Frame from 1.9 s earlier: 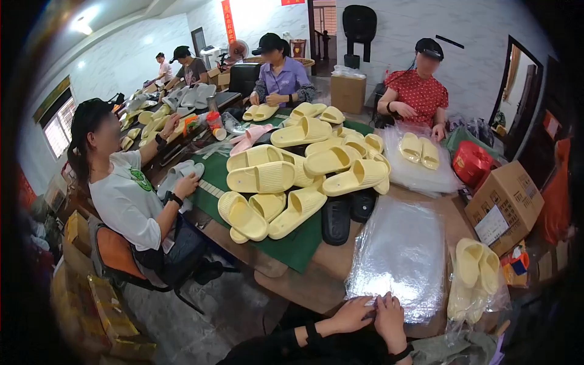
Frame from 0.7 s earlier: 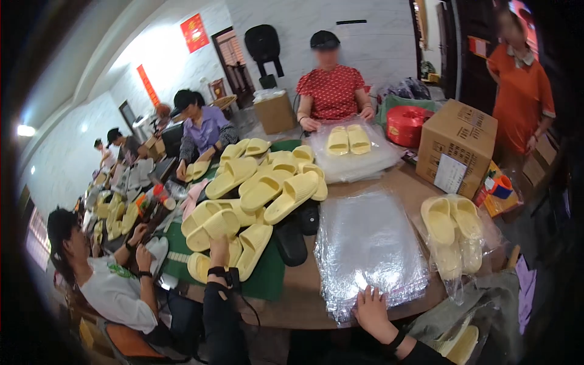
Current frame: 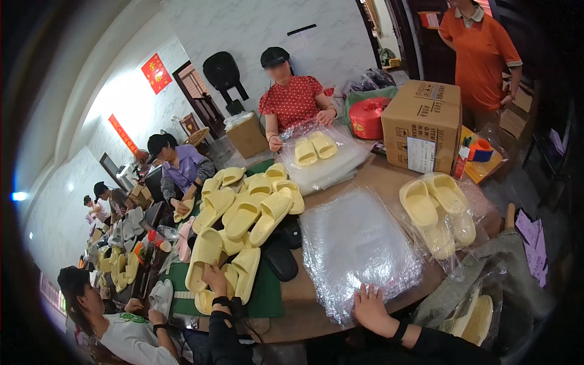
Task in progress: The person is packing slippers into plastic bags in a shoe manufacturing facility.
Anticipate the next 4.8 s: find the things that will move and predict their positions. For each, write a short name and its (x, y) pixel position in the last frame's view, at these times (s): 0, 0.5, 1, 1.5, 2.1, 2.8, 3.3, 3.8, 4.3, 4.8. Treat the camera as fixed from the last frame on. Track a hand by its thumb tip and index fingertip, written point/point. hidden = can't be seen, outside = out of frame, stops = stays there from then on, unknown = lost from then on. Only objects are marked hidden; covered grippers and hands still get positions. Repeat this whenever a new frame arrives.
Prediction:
pair of yellow slippers: (204, 259) (197, 225) (359, 246) (362, 245) (362, 245) (362, 245) (362, 245) (362, 245) (363, 244) (373, 260)
left hand: (215, 262)/(213, 265) (215, 237)/(209, 233) (343, 279)/(338, 270) (342, 306)/(347, 293) unknown
right hand: (356, 310)/(359, 291) (354, 310)/(357, 292) (353, 310)/(358, 292) (355, 310)/(358, 291) (358, 307)/(361, 287) (357, 304)/(360, 284) (357, 306)/(361, 287) (358, 305)/(361, 286) (357, 283)/(356, 263) (385, 251)/(371, 235)

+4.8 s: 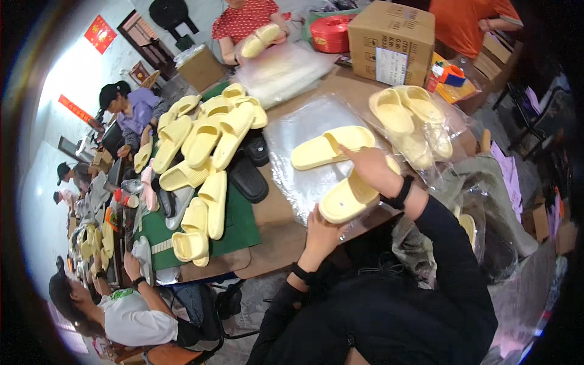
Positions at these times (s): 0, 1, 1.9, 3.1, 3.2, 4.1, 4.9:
pair of yellow slippers: (345, 173) (350, 185) (365, 238) (337, 161) (336, 159) (402, 176) (345, 241)
left hand: (346, 228)/(346, 212) (340, 229)/(339, 215) (325, 206)/(317, 189) (368, 247)/(371, 245) (369, 248)/(371, 247) (327, 203)/(327, 197) (319, 185)/(321, 178)
right hand: (358, 161)/(342, 145) (351, 190)/(348, 178) (386, 244)/(365, 232) (358, 192)/(357, 180) (362, 200)/(361, 188) (409, 183)/(403, 165) (370, 253)/(347, 235)

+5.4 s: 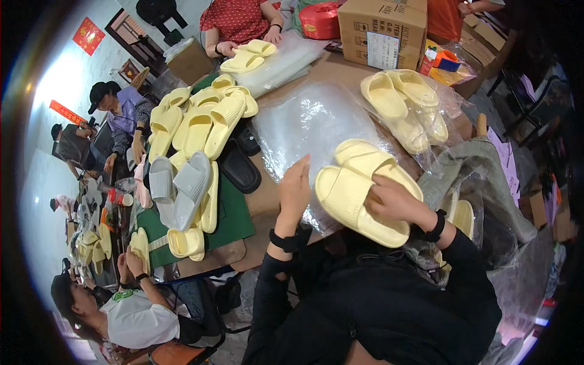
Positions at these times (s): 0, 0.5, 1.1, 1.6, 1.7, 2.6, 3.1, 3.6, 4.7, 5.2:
pair of yellow slippers: (367, 192) (349, 154) (333, 152) (326, 151) (325, 149) (332, 160) (340, 65) (362, 75) stops
clear plastic bag: (321, 146) (329, 147) (331, 179) (325, 173) (326, 170) (335, 164) (341, 79) (365, 75) stops
left hand: (307, 168)/(308, 157) (347, 194)/(355, 179) (317, 213)/(314, 197) (311, 224)/(316, 207) (315, 224)/(320, 205) (339, 228)/(347, 207) (337, 225)/(340, 203) (332, 215)/(335, 199) (184, 182)/(180, 190) (168, 180)/(167, 179)
right hand: (368, 207)/(371, 201) (351, 170)/(349, 158) (361, 191)/(349, 171) (334, 190)/(338, 162) (334, 189)/(338, 161) (357, 175)/(339, 180) (363, 94)/(355, 89) (385, 100)/(376, 97) (341, 191)/(340, 166) (339, 193)/(340, 163)

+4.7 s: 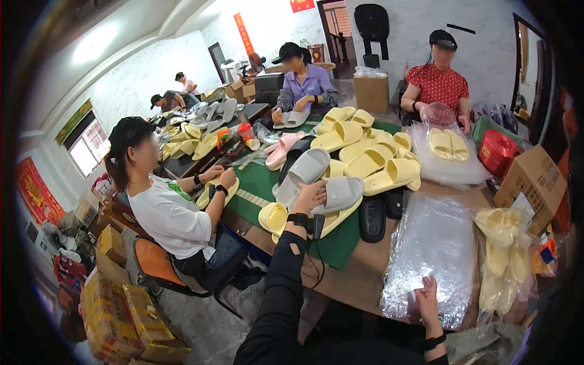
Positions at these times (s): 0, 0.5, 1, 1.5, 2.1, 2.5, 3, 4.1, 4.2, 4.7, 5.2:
pair of gray slippers: (319, 184) (322, 174) (437, 219) (447, 260) (447, 260) (437, 260) (475, 246) (430, 329) (431, 328) (435, 328) (447, 309)
clear plastic bag: (431, 255) (431, 255) (431, 255) (431, 255) (431, 255) (431, 255) (434, 252) (445, 257) stops
left hand: (330, 182)/(317, 183) (320, 169)/(318, 166) (418, 210)/(422, 206) (425, 294)/(428, 298) (397, 327)/(409, 317) (398, 327)/(409, 318) (403, 308)/(419, 298) (411, 302)/(421, 286) (408, 303)/(426, 280) (409, 286)/(428, 260) (402, 282)/(405, 281)
right hand: (419, 293)/(434, 276) (416, 293)/(436, 274) (414, 292)/(433, 274) (414, 294)/(415, 287) (430, 283)/(436, 273) (417, 259)/(424, 254) (470, 264)/(473, 251) (427, 349)/(421, 334) (426, 346)/(419, 334) (432, 343)/(428, 334) (436, 324)/(439, 315)

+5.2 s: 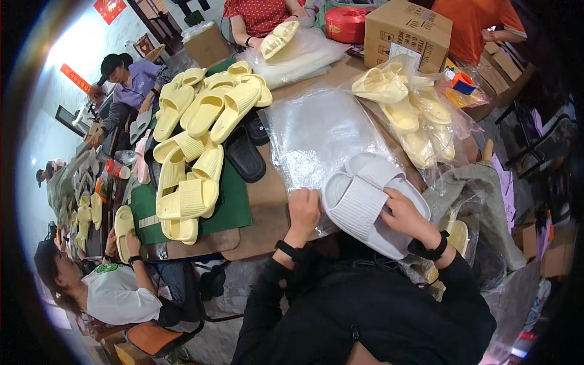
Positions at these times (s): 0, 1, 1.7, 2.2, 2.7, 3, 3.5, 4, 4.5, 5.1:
pair of gray slippers: (372, 203) (359, 153) (336, 153) (290, 129) (210, 164) (277, 148) (294, 130) (270, 139) (280, 197) (454, 301)
clear plastic bag: (328, 151) (351, 154) (333, 154) (309, 135) (252, 157) (295, 164) (307, 130) (279, 137) (292, 198) (442, 302)
left hand: (316, 197)/(317, 195) (325, 214)/(337, 193) (333, 226)/(333, 210) (364, 213)/(371, 199) (326, 268)/(343, 248) (278, 240)/(295, 238) (228, 325)/(234, 321) (211, 315)/(216, 313) (233, 309)/(237, 311) (284, 270)/(282, 274)
right hand: (382, 213)/(378, 203) (333, 176)/(340, 169) (363, 205)/(366, 181) (352, 182)/(369, 157) (248, 188)/(265, 97) (325, 146)/(323, 103) (341, 123)/(340, 97) (333, 138)/(327, 107) (381, 222)/(376, 194) (430, 341)/(452, 329)

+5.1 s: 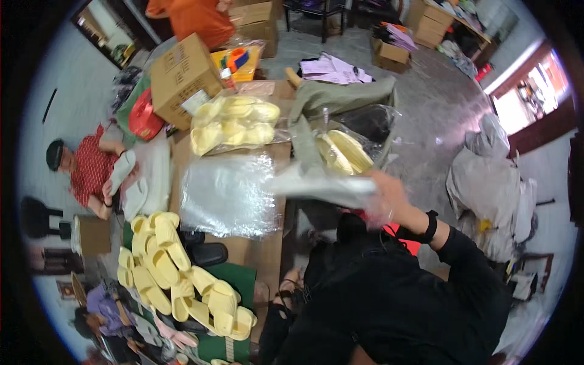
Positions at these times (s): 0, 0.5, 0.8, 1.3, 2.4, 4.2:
pair of yellow slippers: (208, 125) (208, 125) (208, 125) (208, 125) (208, 125) (203, 139)
clear plastic bag: (212, 125) (212, 125) (212, 125) (212, 125) (212, 125) (206, 138)
pair of gray slippers: (324, 188) (345, 130) (341, 134) (339, 133) (339, 133) hidden
clear plastic bag: (328, 190) (343, 139) (343, 143) (342, 136) (342, 136) hidden
green woven sack: (345, 132) (354, 110) (378, 83) (375, 75) (354, 120) (303, 120)
bagged pair of yellow slippers: (235, 120) (235, 120) (235, 120) (235, 120) (235, 120) (224, 126)
left hand: (302, 266)/(305, 269) (313, 178)/(300, 185) (310, 182)/(314, 184) (297, 195)/(303, 200) (305, 180)/(311, 185) (319, 188)/(319, 187)
right hand: (366, 196)/(367, 180) (368, 159)/(366, 146) (360, 160)/(353, 157) (382, 93)/(386, 93) (396, 102)/(397, 102) (219, 122)/(243, 100)

